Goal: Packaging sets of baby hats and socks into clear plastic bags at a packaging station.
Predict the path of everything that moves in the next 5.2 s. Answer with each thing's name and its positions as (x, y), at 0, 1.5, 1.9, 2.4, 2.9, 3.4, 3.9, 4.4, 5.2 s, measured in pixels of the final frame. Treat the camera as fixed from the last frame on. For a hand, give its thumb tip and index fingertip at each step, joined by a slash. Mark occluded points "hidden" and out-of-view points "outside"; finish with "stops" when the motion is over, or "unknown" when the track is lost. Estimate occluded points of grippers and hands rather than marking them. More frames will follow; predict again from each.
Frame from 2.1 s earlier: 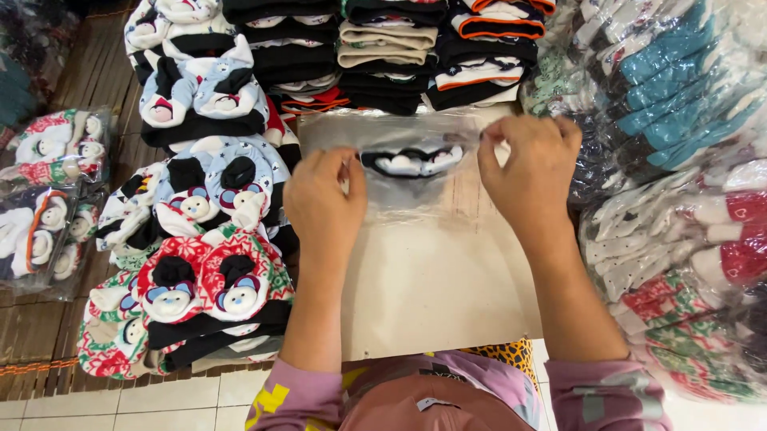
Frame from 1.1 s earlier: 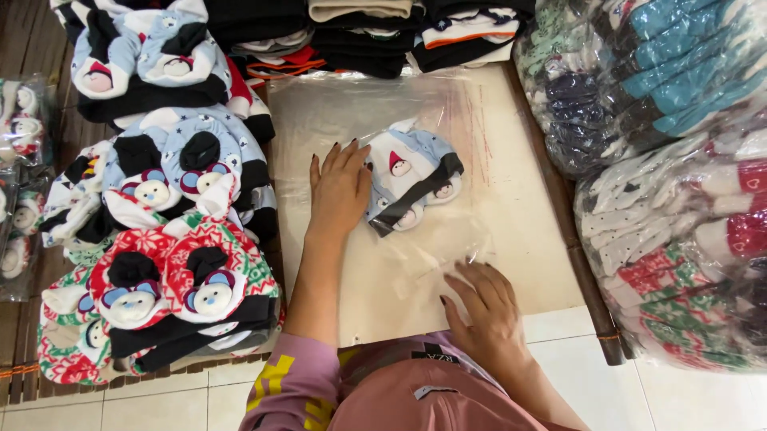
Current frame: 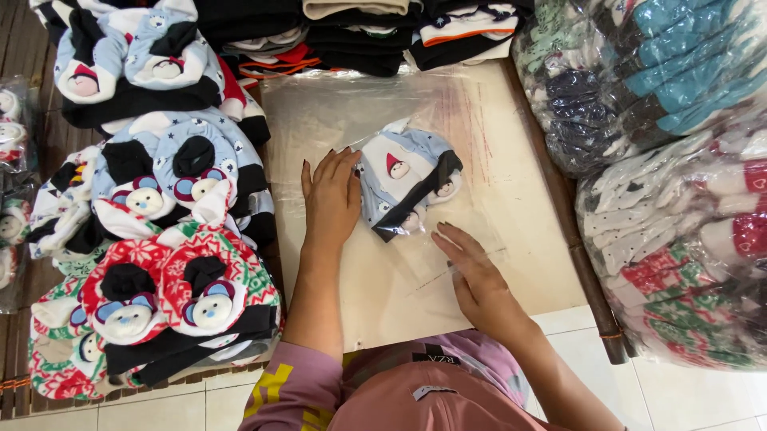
clear bag with light blue baby hat and socks: (415, 192) (416, 204) (413, 217) (415, 223) (418, 229) (421, 229) (420, 240) (422, 236) (432, 234)
left hand: (355, 180)/(360, 156) (359, 175)/(359, 156) (349, 175)/(352, 163) (347, 180)/(349, 177) (348, 179)/(350, 176) (438, 327)/(420, 275) (401, 330)/(403, 309) (402, 329)/(413, 301) (389, 241)/(397, 212)
right hand: (455, 267)/(438, 250) (388, 251)/(399, 199) (391, 272)/(395, 219) (391, 275)/(397, 219) (384, 275)/(404, 224) (392, 283)/(402, 231) (390, 292)/(400, 239) (394, 322)/(388, 280) (398, 328)/(405, 284)

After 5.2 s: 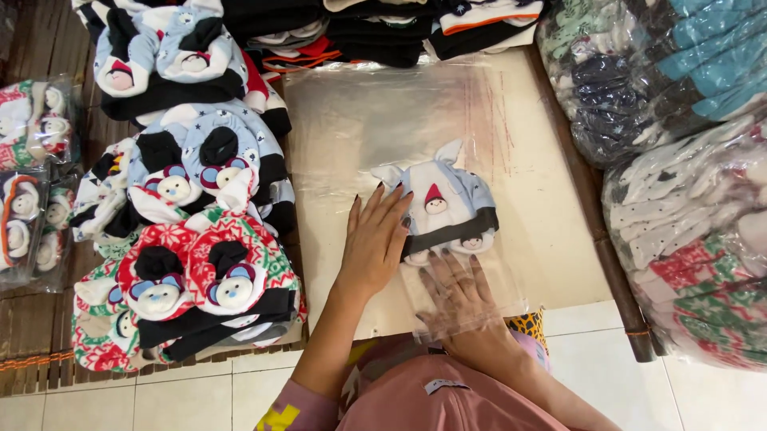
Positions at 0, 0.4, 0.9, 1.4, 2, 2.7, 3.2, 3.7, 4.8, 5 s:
clear bag with light blue baby hat and socks: (446, 218) (444, 215) (445, 216) (441, 211) (447, 211) (438, 208) (437, 210) (441, 211) (443, 199) (456, 196)
left hand: (402, 225)/(411, 196) (401, 222)/(409, 189) (402, 220)/(410, 189) (430, 223)/(439, 192) (422, 221)/(426, 183) (445, 225)/(431, 173) (442, 227)/(431, 173) (373, 270)/(380, 266) (371, 248)/(373, 240) (357, 232)/(360, 221)
right hand: (413, 311)/(419, 268) (421, 302)/(428, 259) (440, 300)/(455, 261) (445, 294)/(458, 250) (433, 317)/(434, 268) (433, 207)/(446, 163) (434, 207)/(446, 166) (524, 227)/(520, 232) (526, 225)/(519, 221) (534, 212)/(530, 212)

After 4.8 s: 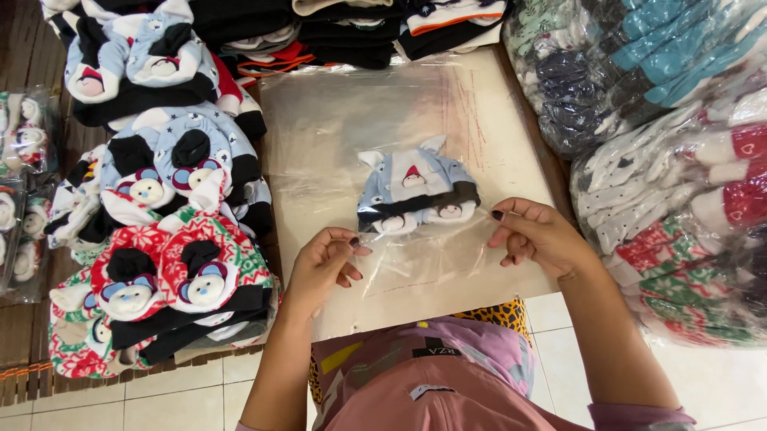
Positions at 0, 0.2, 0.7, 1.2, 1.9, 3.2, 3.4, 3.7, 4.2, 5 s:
clear bag with light blue baby hat and socks: (419, 195) (432, 193) (436, 200) (433, 176) (430, 194) (424, 188) (423, 187) (420, 188) (394, 185) outside
left hand: (351, 245)/(353, 237) (336, 230)/(339, 219) (389, 270)/(392, 263) (366, 226)/(368, 219) (373, 230)/(364, 215) (378, 218)/(362, 198) (379, 218)/(363, 197) (382, 212)/(369, 192) (362, 217)/(360, 186) outside
right hand: (500, 218)/(494, 215) (507, 205)/(503, 205) (511, 228)/(505, 226) (511, 202)/(511, 199) (497, 218)/(495, 202) (410, 211)/(416, 167) (410, 210)/(417, 166) (414, 211)/(424, 174) (488, 188)/(482, 167) (470, 184)/(466, 172)

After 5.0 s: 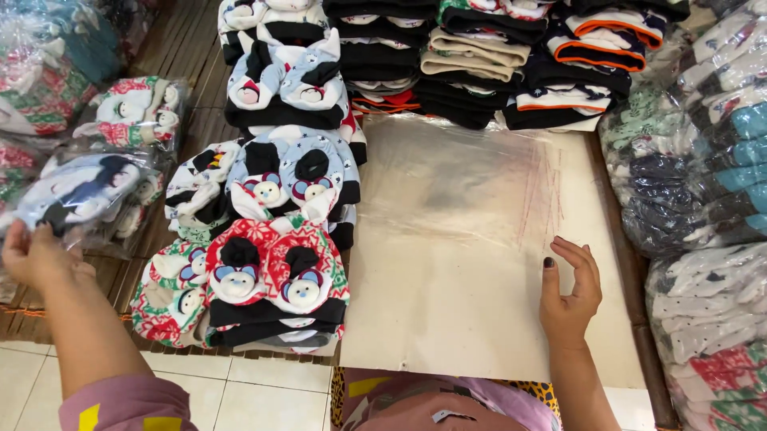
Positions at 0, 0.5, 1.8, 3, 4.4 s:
clear bag with light blue baby hat and socks: (78, 192) (80, 99) (133, 100) (140, 113) (140, 113)
empty clear plastic bag: hidden hidden (465, 177) (484, 317) (463, 275)
left hand: (43, 224)/(16, 221) (37, 123)/(33, 128) (186, 112)/(171, 92) (445, 275)/(445, 245) (437, 348)/(446, 326)
right hand: (554, 263)/(553, 250) (543, 254)/(540, 244) (519, 252)/(519, 233) (471, 323)/(478, 328) (529, 251)/(534, 224)

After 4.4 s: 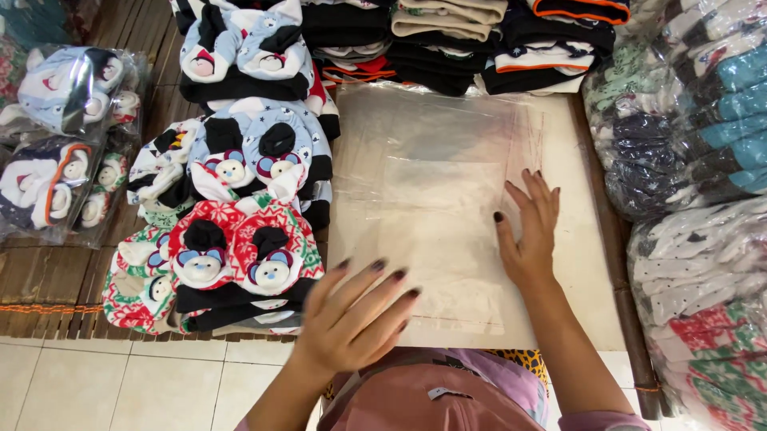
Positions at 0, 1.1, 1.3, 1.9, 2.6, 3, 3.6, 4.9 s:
red and green patterned baby hat: (139, 285) (144, 263) (146, 257) (147, 264) (127, 268) (36, 257) (277, 179) (441, 168)
red and green baby sock with snowman face: (153, 285) hidden hidden hidden hidden hidden hidden (423, 176)
left hand: (398, 317)/(406, 294) (162, 277)/(147, 246) (144, 274)/(136, 256) (152, 280)/(140, 250) (101, 270)/(93, 253) outside/(45, 360) (204, 170)/(189, 128) (414, 211)/(397, 156)
right hand: (501, 215)/(506, 186) (508, 210)/(511, 190) (509, 211)/(507, 195) (507, 208)/(500, 197) (507, 211)/(500, 201) (467, 242)/(469, 218) (474, 210)/(470, 190) (485, 195)/(481, 175)

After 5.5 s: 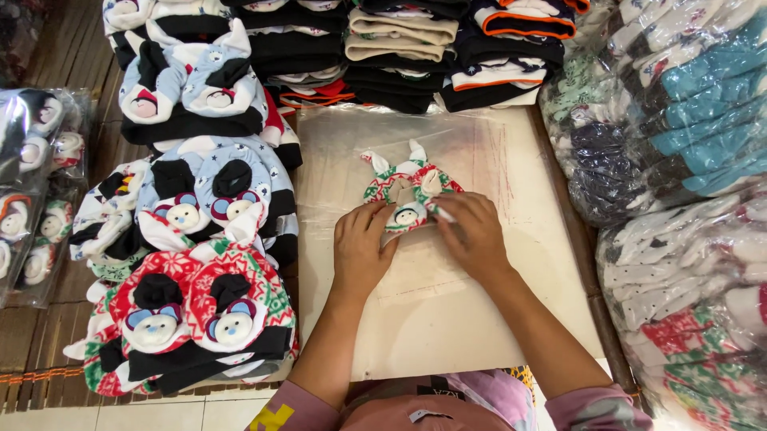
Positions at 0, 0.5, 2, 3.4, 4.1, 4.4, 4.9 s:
red and green patterned baby hat: (412, 194) (403, 196) (417, 190) (416, 190) (422, 195) (431, 199) (430, 194)
red and green baby sock with bear face: (439, 198) (454, 203) (446, 227) (447, 232) (447, 235) (450, 237) (455, 241)
red and green baby sock with snowman face: (403, 205) (387, 208) (398, 202) (404, 205) (416, 209) (419, 205) (466, 180)
left hand: (395, 239)/(394, 206) (390, 223)/(382, 203) (395, 234)/(395, 206) (386, 232)/(403, 209) (398, 235)/(414, 214) (397, 234)/(400, 201) (413, 234)/(405, 217)
right hand: (442, 218)/(436, 200) (452, 231)/(462, 223) (455, 235)/(473, 209) (433, 242)/(446, 199) (426, 236)/(427, 197) (412, 242)/(410, 222) (503, 200)/(499, 199)

